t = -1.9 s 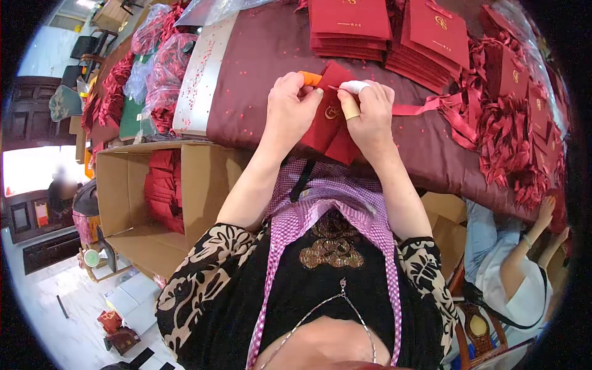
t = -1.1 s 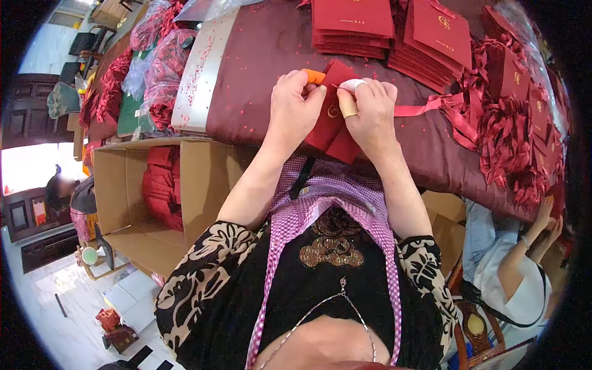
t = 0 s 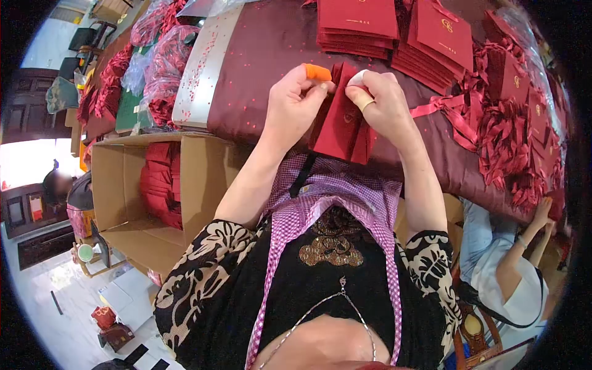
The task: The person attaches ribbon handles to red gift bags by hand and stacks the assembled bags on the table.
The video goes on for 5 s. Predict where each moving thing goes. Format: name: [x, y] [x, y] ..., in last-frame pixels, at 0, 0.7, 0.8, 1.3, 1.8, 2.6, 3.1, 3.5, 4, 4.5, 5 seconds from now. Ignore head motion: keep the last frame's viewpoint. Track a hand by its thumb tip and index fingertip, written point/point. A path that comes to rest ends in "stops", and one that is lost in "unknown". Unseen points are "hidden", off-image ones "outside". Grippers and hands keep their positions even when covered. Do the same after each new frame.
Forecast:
red gift bag with gold logo: [343, 116] [350, 124] [352, 126] [356, 136] [356, 134] [347, 123] [345, 108] [349, 101] [353, 95] [355, 94] [357, 89]
red satin ribbon: [414, 112] [367, 95] [367, 98] [376, 111] [346, 88] [359, 94] [362, 84] [360, 76] [358, 81] stops
left hand: [326, 88]/[330, 78] [332, 93]/[335, 85] [337, 96]/[340, 89] [343, 106]/[346, 98] [292, 70]/[288, 58] [317, 108]/[309, 105] [310, 95]/[312, 99] [316, 109]/[324, 95] [324, 114]/[328, 98] stops
right hand: [351, 90]/[354, 91] [362, 80]/[359, 66] [358, 84]/[352, 70] [366, 95]/[357, 87] [379, 96]/[372, 89] [406, 104]/[407, 95] [432, 115]/[424, 99] [387, 121]/[387, 112] [348, 120]/[352, 115] stops

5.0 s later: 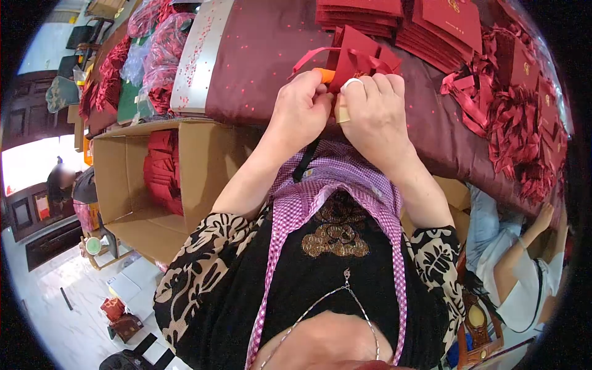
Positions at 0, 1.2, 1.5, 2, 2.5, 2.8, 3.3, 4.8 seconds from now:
red gift bag with gold logo: [359, 67] [361, 68] [361, 67] [356, 67] [353, 103] [355, 102] [352, 92] [367, 148]
red satin ribbon: [364, 58] [365, 60] [361, 58] [353, 59] [369, 75] [368, 75] [362, 74] [332, 96]
left hand: [325, 93]/[330, 77] [329, 92]/[333, 79] [327, 93]/[332, 80] [326, 97]/[332, 84] [327, 103]/[334, 96] [328, 106]/[330, 101] [321, 98]/[322, 92] [305, 72]/[310, 67]
right hand: [345, 99]/[352, 96] [346, 100]/[354, 99] [346, 96]/[355, 96] [342, 101]/[350, 101] [344, 109]/[356, 107] [347, 110]/[356, 108] [353, 125]/[348, 98] [370, 125]/[380, 119]

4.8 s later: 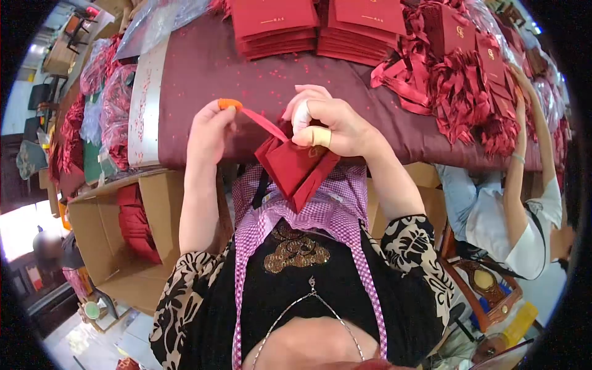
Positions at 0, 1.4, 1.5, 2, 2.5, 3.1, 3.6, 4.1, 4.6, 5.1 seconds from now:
red gift bag with gold logo: [298, 165] [262, 120] [262, 119] [258, 126] [264, 125] [267, 125] [267, 128] [267, 130] [273, 134] [278, 142]
red satin ribbon: [264, 123] hidden hidden hidden hidden hidden hidden hidden [246, 161] hidden
red satin ribbon: [384, 74] [324, 99] [328, 105] [317, 88] [310, 85] [316, 90] [312, 86] [305, 84] [308, 82] [318, 88]
left hand: [233, 107]/[237, 101] [235, 102]/[238, 97] [232, 104]/[236, 99] [231, 111]/[233, 104] [243, 111]/[246, 104] [251, 112]/[252, 105] [252, 115]/[251, 102] [255, 115]/[255, 101] [246, 109]/[246, 97] [266, 119]/[269, 109]
right hand: [295, 142]/[303, 134] [341, 121]/[333, 120] [355, 114]/[347, 112] [318, 102]/[321, 96] [279, 113]/[279, 105] [270, 108]/[273, 104] [269, 105]/[275, 102] [273, 109]/[272, 106] [277, 107]/[279, 103] [282, 119]/[287, 112]

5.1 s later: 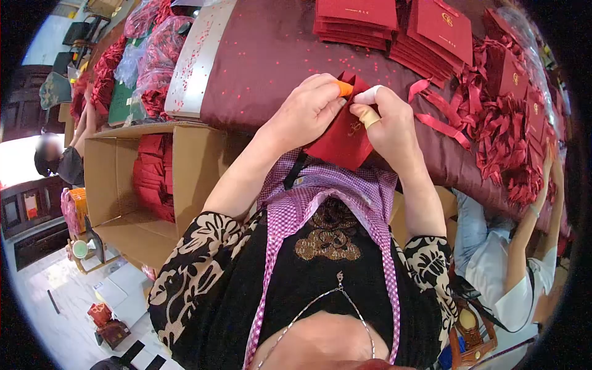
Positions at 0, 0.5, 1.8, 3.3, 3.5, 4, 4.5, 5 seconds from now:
red gift bag with gold logo: [345, 128] [354, 137] [372, 127] [355, 90] [355, 89] [354, 91] [354, 91] [363, 89]
red satin ribbon: [414, 91] [378, 119] [356, 90] [356, 68] [358, 68] [356, 69] [356, 69] [364, 73]
left hand: [339, 102]/[344, 93] [352, 106]/[348, 101] [342, 135]/[341, 128] [321, 103]/[327, 88] [322, 103]/[329, 88] [323, 108]/[335, 90] [326, 107]/[334, 92] [329, 108]/[336, 93]
right hand: [355, 107]/[361, 102] [369, 95]/[364, 87] [393, 96]/[408, 103] [342, 113]/[348, 109] stops

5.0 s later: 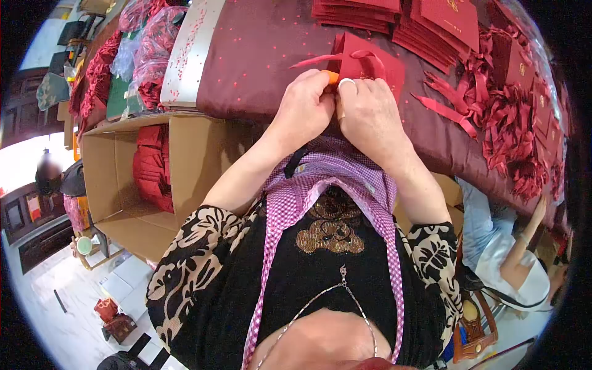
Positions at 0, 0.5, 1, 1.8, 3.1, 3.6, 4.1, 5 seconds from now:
red gift bag with gold logo: [365, 72] [363, 82] [363, 94] [360, 118] [376, 112] [373, 106] [386, 108] [364, 36]
red satin ribbon: hidden [326, 135] [332, 143] [333, 141] [359, 136] [350, 124] [351, 85] hidden
red satin ribbon: [366, 55] [366, 55] [363, 62] [361, 91] [357, 102] [357, 93] [422, 111] outside
left hand: [330, 92]/[337, 76] [342, 99]/[344, 90] [342, 106]/[342, 100] [339, 101]/[337, 98] [339, 133]/[347, 116] [336, 124]/[342, 107] [344, 115]/[347, 104] [313, 14]/outside
right hand: [341, 97]/[347, 94] [356, 103]/[362, 99] [385, 136]/[377, 106] [392, 145]/[388, 138] [408, 122]/[406, 114] [400, 130]/[401, 127] [432, 93]/[412, 80] [407, 23]/outside

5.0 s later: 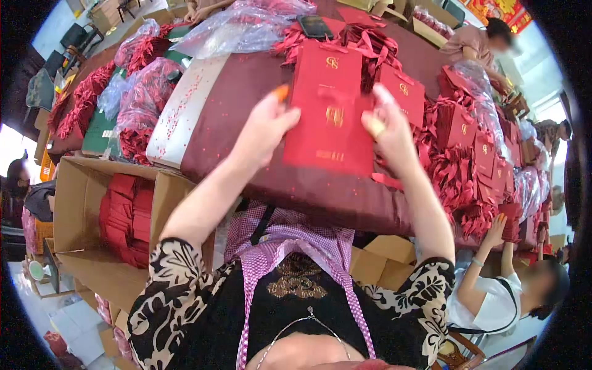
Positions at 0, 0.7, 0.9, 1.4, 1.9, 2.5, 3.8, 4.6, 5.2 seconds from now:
red gift bag with gold logo: [330, 129] [328, 70] [326, 78] [303, 85] [277, 96] [306, 77] [273, 108] [271, 85] [282, 94]
stack of red gift bags: [328, 72] [328, 72] [328, 72] [301, 87] [279, 98] [309, 84] [269, 85] [257, 52] [266, 74]
left hand: [297, 110]/[294, 93] [324, 60]/[309, 68] [319, 70]/[300, 72] [296, 75]/[293, 75] [267, 85]/[268, 86] [296, 69]/[297, 69] [259, 117]/[261, 83] [251, 72]/[254, 53] [271, 97]/[276, 103]
right hand: [363, 118]/[377, 86] [354, 59]/[362, 51] [350, 67]/[357, 59] [326, 74]/[335, 65] [295, 84]/[306, 86] [326, 69]/[338, 72] [292, 118]/[295, 89] [285, 83]/[307, 47] [294, 82]/[294, 40]

